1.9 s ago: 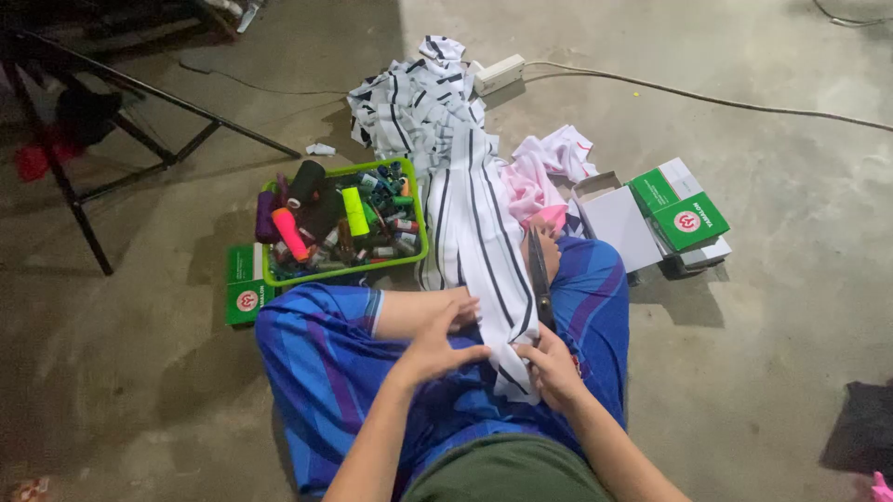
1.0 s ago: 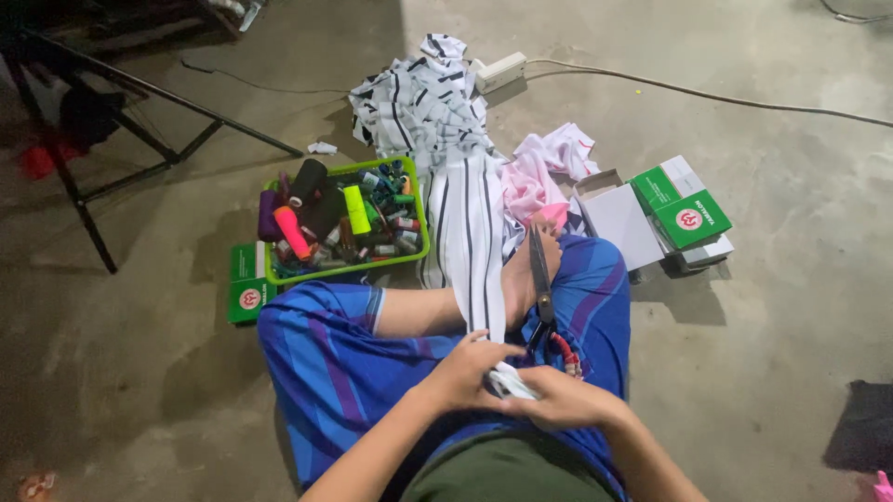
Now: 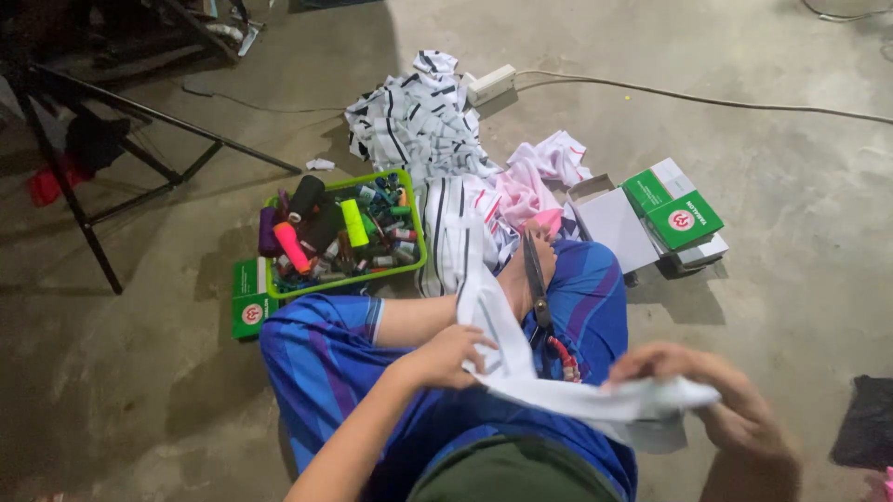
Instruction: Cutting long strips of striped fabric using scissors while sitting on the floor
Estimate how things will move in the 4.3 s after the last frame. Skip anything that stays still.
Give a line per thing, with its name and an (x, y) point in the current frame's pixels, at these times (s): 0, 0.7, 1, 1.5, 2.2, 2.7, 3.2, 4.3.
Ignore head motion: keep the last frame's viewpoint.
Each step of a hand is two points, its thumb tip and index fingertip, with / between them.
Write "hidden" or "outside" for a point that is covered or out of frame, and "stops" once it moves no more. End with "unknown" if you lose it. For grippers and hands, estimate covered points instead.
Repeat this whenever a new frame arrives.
white fabric strip with black stripes: (513, 379) (603, 351) (561, 349) (512, 382) (445, 241) (461, 266) (488, 314) (505, 379)
left hand: (470, 379)/(482, 377) (379, 432)/(377, 420) (362, 416)/(334, 423) (451, 430)/(454, 435) (469, 295)/(458, 277) (480, 332)/(464, 286) (494, 384)/(503, 379) (495, 359)/(506, 338)
right hand: (697, 398)/(649, 383) (847, 286)/(827, 314) (745, 301)/(738, 298) (590, 392)/(568, 395) (506, 310)/(494, 275) (512, 368)/(504, 362) (556, 419)/(526, 402) (532, 467)/(471, 405)

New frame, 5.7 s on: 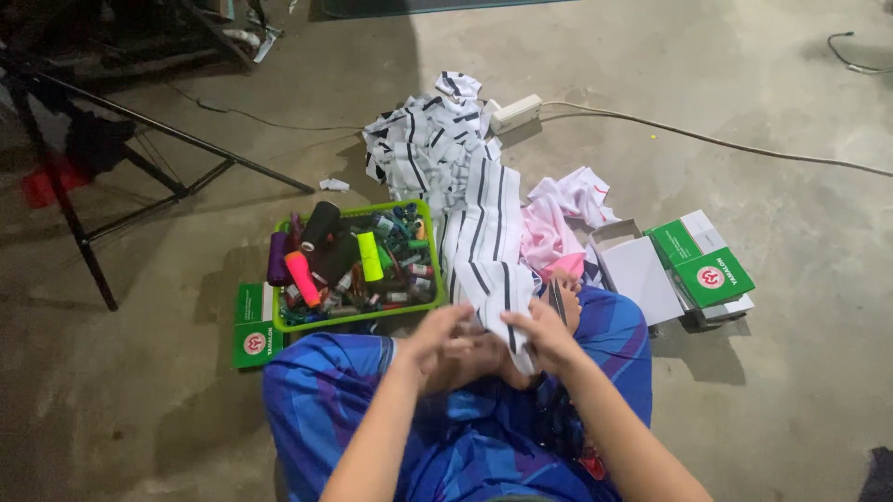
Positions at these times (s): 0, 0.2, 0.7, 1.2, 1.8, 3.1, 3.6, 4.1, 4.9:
white fabric strip with black stripes: (491, 251) (487, 264) (487, 267) (489, 271) (488, 274) (490, 271) (489, 265) (506, 318) (518, 216)
large black scissors: (560, 307) (560, 307) (560, 307) (560, 307) (573, 395) (516, 466) (569, 445) (568, 411) (613, 126)
left hand: (473, 308)/(478, 311) (490, 331)/(484, 332) (478, 324)/(476, 325) (492, 343)/(493, 328) (491, 391)/(487, 367) (469, 327)/(481, 334) (464, 323)/(472, 316) (514, 434)/(524, 385) (530, 163)/(528, 141)
right hand: (498, 314)/(505, 310) (499, 345)/(498, 341) (514, 330)/(511, 322) (542, 354)/(545, 329) (555, 394)/(571, 371) (519, 454)/(515, 407) (534, 448)/(533, 412) (530, 422)/(534, 403) (574, 154)/(587, 150)

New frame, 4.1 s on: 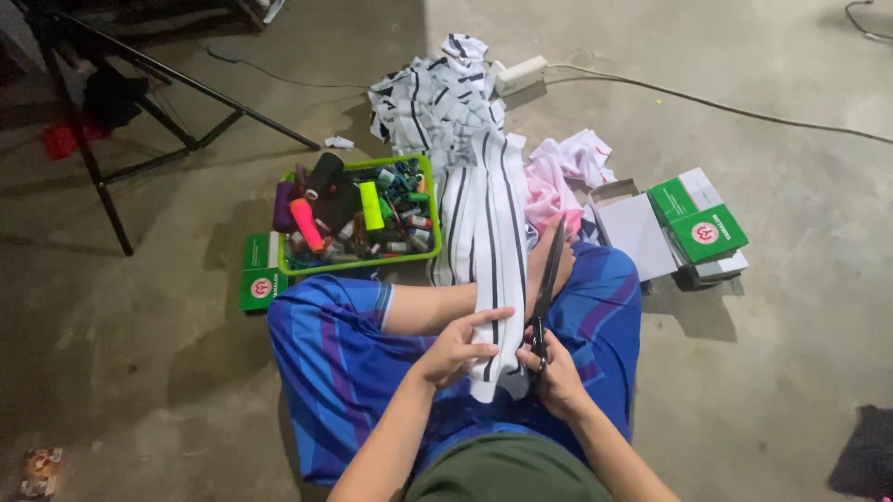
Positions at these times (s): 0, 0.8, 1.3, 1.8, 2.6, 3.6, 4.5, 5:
white fabric strip with black stripes: (500, 258) (513, 157) (505, 135) (483, 224) (484, 218) (479, 168) (471, 188) (475, 186)
large black scissors: (543, 304) (596, 28) (616, 74) (553, 254) (587, 261) (545, 311) (521, 332) (541, 323)
left hand: (500, 351)/(512, 312) (522, 94)/(521, 74) (509, 210)/(520, 190) (497, 322)/(505, 299) (492, 308)/(505, 294) (466, 187)/(467, 150) (505, 302)/(481, 268) (462, 233)/(454, 250)
right hand: (518, 352)/(523, 337) (565, 86)/(578, 83) (555, 192)/(584, 170) (531, 299)/(545, 284) (538, 309)/(563, 303) (559, 387)/(532, 339) (529, 372)/(531, 395) (537, 374)/(520, 367)

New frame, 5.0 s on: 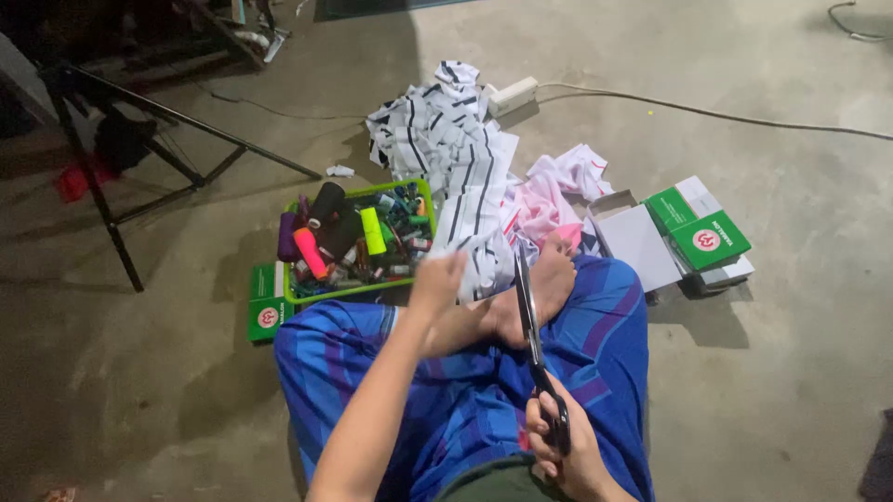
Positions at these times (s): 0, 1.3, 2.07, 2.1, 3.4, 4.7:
large black scissors: (534, 346) (510, 355) (511, 349) (511, 349) (515, 347) (518, 346)
left hand: (464, 255)/(456, 273) (470, 245)/(466, 215) (489, 271)/(488, 226) (488, 271)/(487, 226) (495, 278)/(492, 220) (494, 272)/(494, 221)
right hand: (543, 396)/(527, 389) (543, 428)/(518, 379) stops

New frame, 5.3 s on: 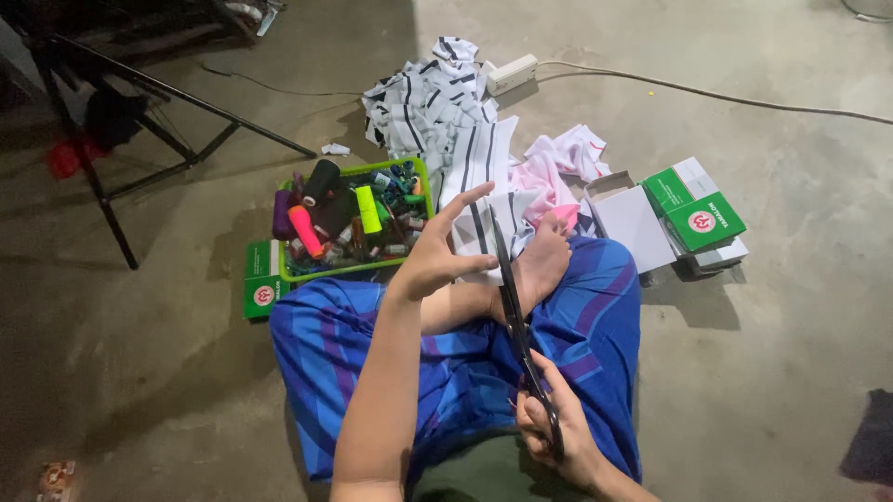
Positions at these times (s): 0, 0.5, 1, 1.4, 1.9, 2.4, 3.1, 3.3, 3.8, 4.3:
white fabric strip with black stripes: (477, 181) (477, 182) (476, 192) (475, 192) (475, 193) (476, 195) (477, 196) (473, 195) (479, 201) (482, 212)
large black scissors: (515, 321) (513, 321) (514, 329) (530, 341) (517, 330) (503, 315) (509, 316) (491, 340) (501, 341) (504, 333)
left hand: (498, 261)/(493, 189) (495, 251)/(498, 198) (448, 243)/(453, 257) (453, 259)/(457, 251) (456, 262)/(461, 252) (458, 266)/(464, 257) (460, 260)/(463, 251) (453, 250)/(466, 250) (485, 248)/(494, 268) (483, 239)/(493, 258)
right hand: (531, 406)/(522, 353) (519, 399)/(518, 353) (522, 385)/(525, 347) (543, 404)/(551, 342) (512, 292)/(516, 279) (482, 314)/(495, 296) (517, 245)/(511, 236) (488, 279)/(477, 278) (487, 284)/(484, 293) (526, 361)/(523, 369)

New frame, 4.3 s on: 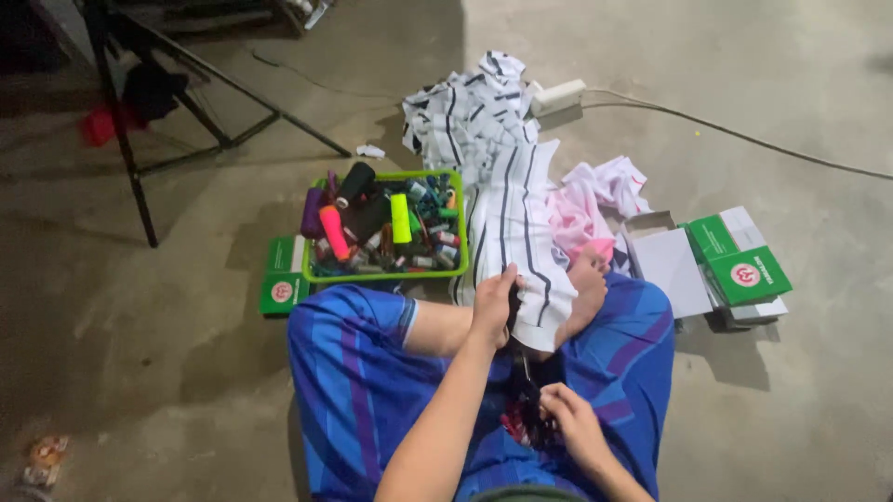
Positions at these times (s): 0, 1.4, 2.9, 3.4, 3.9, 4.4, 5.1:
white fabric strip with black stripes: (516, 237) (514, 252) (543, 193) (499, 263) (503, 243) (516, 232) (510, 227)
large black scissors: (525, 365) (594, 321) (650, 258) (590, 322) (574, 346) (562, 350) (557, 355)
left hand: (514, 265)/(522, 286) (526, 350)/(531, 318) (524, 275)/(542, 269) (500, 309)/(510, 306) (511, 303)/(526, 299) (516, 229)/(513, 195) (510, 235)/(514, 202)
right hand: (544, 398)/(540, 405) (555, 364)/(571, 352) (574, 297)/(591, 280) (569, 353)/(567, 342) (563, 376)/(556, 368) (574, 423)/(548, 373) (591, 427)/(554, 385)

